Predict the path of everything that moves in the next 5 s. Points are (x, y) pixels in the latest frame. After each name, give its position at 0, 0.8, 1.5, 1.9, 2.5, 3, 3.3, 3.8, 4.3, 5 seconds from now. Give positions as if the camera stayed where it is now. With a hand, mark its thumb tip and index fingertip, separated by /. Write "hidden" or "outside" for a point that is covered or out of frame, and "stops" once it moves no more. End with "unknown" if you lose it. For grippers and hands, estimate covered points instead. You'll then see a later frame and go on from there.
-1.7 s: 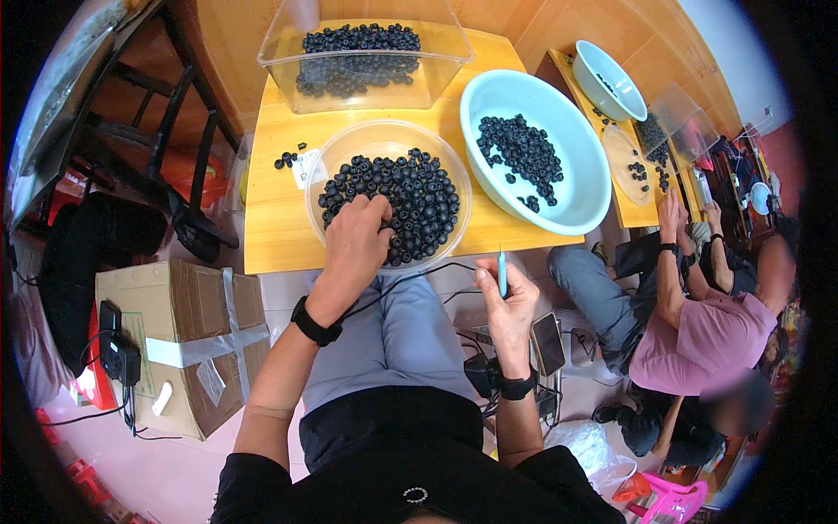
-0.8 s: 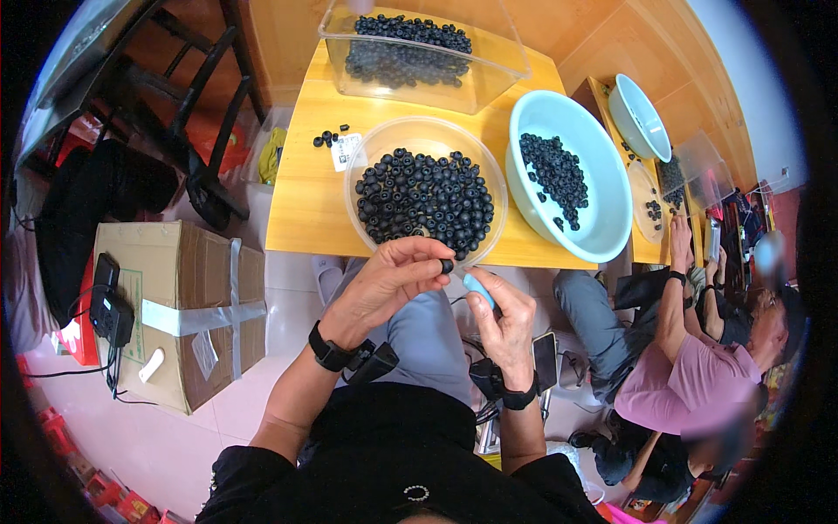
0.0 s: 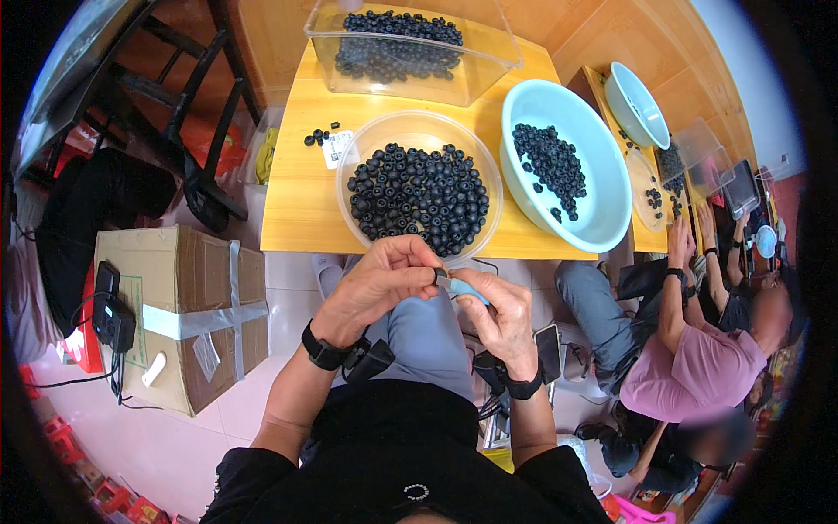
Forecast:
small knife with light blue handle: (462, 288) (481, 285) (588, 229) (517, 262) (482, 290) (487, 275) (482, 282) (465, 289) (467, 288) (493, 289)
black olive-like bead: (440, 274) (444, 282) (556, 225) hidden hidden hidden hidden hidden hidden hidden
black olive-like bead: hidden hidden hidden hidden (404, 213) (435, 259) (440, 261) (443, 269) (445, 272) (458, 294)
left hand: (428, 272)/(433, 261) (434, 282)/(432, 267) (412, 239)/(410, 231) (364, 207)/(361, 198) (386, 215)/(391, 198) (422, 262)/(435, 245) (434, 265)/(447, 245) (435, 269)/(441, 254) (438, 272)/(436, 262) (451, 290)/(448, 274)
right hand: (457, 295)/(457, 274) (449, 301)/(456, 272) (552, 233)/(557, 218) (503, 263)/(511, 245) (466, 290)/(468, 278) (480, 283)/(472, 274) (473, 286)/(470, 277) (452, 297)/(458, 279) (455, 292)/(460, 278) (455, 309)/(462, 283)

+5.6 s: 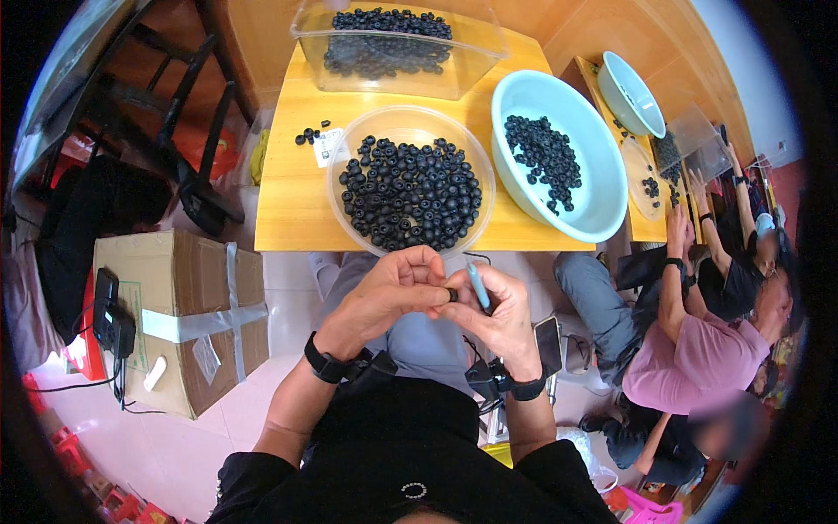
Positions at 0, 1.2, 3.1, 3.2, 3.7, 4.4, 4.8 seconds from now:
small knife with light blue handle: (478, 286) (490, 276) (456, 284) (457, 284) (488, 280) (463, 285) (514, 269)
black olive-like bead: hidden hidden (433, 265) (434, 270) (443, 284) (432, 303) (483, 273)
left hand: (442, 296)/(442, 277) (389, 234)/(388, 224) (424, 265)/(426, 256) (423, 269)/(425, 259) (435, 284)/(435, 271) (427, 302)/(424, 281) (434, 284)/(435, 264)
right hand: (445, 307)/(447, 295) (474, 279)/(474, 269) (451, 289)/(450, 272) (452, 287)/(450, 273) (463, 294)/(467, 271) (433, 308)/(437, 296) (480, 285)/(486, 266)

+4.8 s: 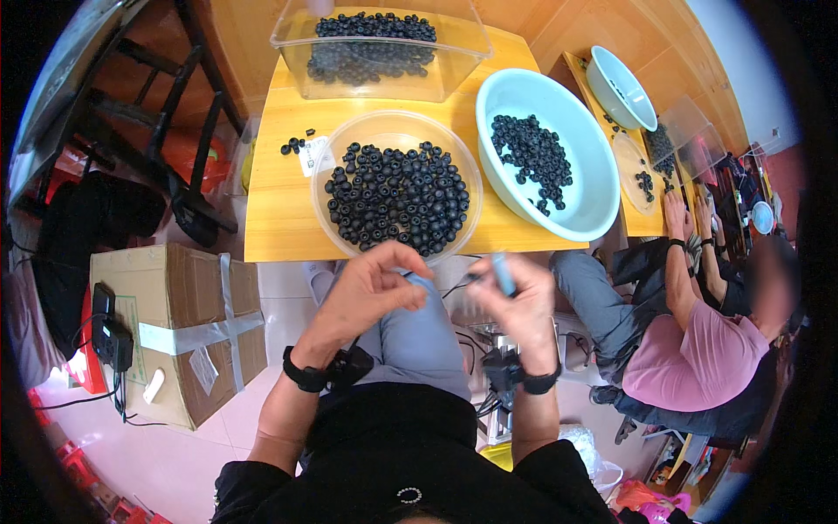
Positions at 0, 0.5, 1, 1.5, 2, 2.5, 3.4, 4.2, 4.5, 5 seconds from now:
small knife with light blue handle: (503, 272) (549, 241) (516, 274) (475, 278) (453, 292) (453, 292) (464, 302) (495, 276) (587, 216) (529, 265)
black olive-like bead: hidden hidden hidden (427, 258) (433, 273) (433, 278) (442, 313) (474, 275) (576, 223) hidden
left hand: (422, 291)/(422, 270) (431, 231)/(436, 214) (414, 229)/(418, 217) (417, 258)/(421, 245) (419, 272)/(431, 259) (420, 277)/(428, 267) (433, 310)/(434, 290) (450, 283)/(446, 271) (402, 226)/(403, 218) (427, 235)/(436, 225)
right hand: (469, 290)/(474, 270) (525, 241)/(530, 225) (496, 274)/(495, 267) (473, 289)/(467, 274) (449, 300)/(449, 277) (452, 298)/(452, 277) (436, 322)/(438, 306) (469, 287)/(472, 269) (559, 217)/(576, 191) (510, 264)/(515, 254)

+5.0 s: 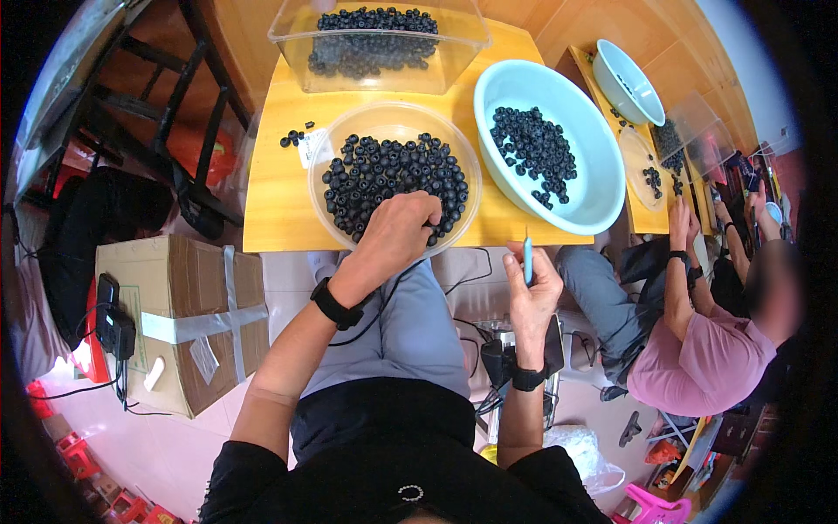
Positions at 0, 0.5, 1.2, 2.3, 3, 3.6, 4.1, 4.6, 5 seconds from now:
small knife with light blue handle: (528, 258) (492, 272) (442, 291) (461, 282) (461, 290) (530, 231) (495, 263) (490, 269) (472, 277)
black olive-like bead: hidden (413, 224) (420, 269) (429, 284) (439, 293) hidden hidden hidden hidden
black olive-like bead: hidden hidden hidden hidden hidden hidden hidden (410, 226) (432, 259)
left hand: (425, 227)/(433, 217) (411, 235)/(410, 214) (406, 268)/(416, 254) (418, 282)/(419, 267) (425, 289)/(424, 274) (356, 234)/(356, 225) (387, 249)/(379, 240) (401, 227)/(403, 215) (422, 261)/(435, 244)
right hand: (508, 257)/(513, 247) (475, 275)/(478, 262) (441, 297)/(439, 279) (433, 301)/(437, 274) (434, 302)/(440, 280) (508, 232)/(522, 211) (481, 266)/(486, 254) (473, 273)/(477, 263) (467, 284)/(468, 265)

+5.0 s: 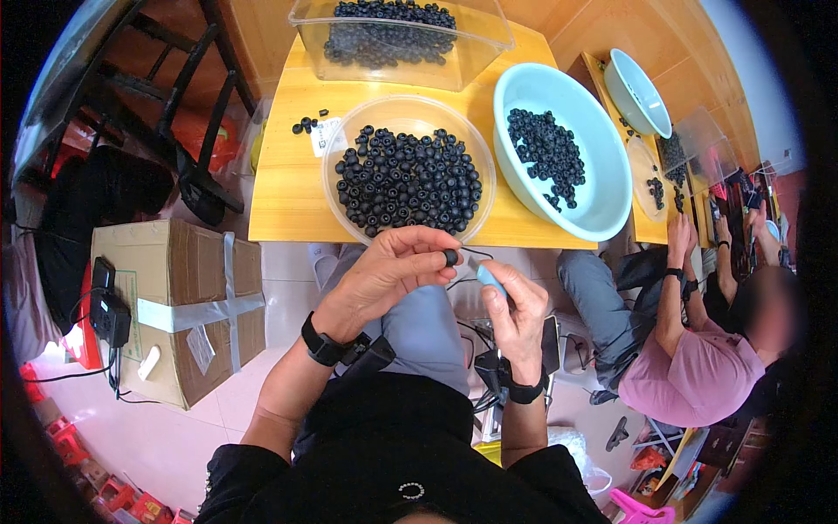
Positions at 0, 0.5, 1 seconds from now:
small knife with light blue handle: (487, 278) (472, 278) (465, 276)
right hand: (483, 284)/(483, 266) (468, 285)/(468, 266) (465, 285)/(464, 265)

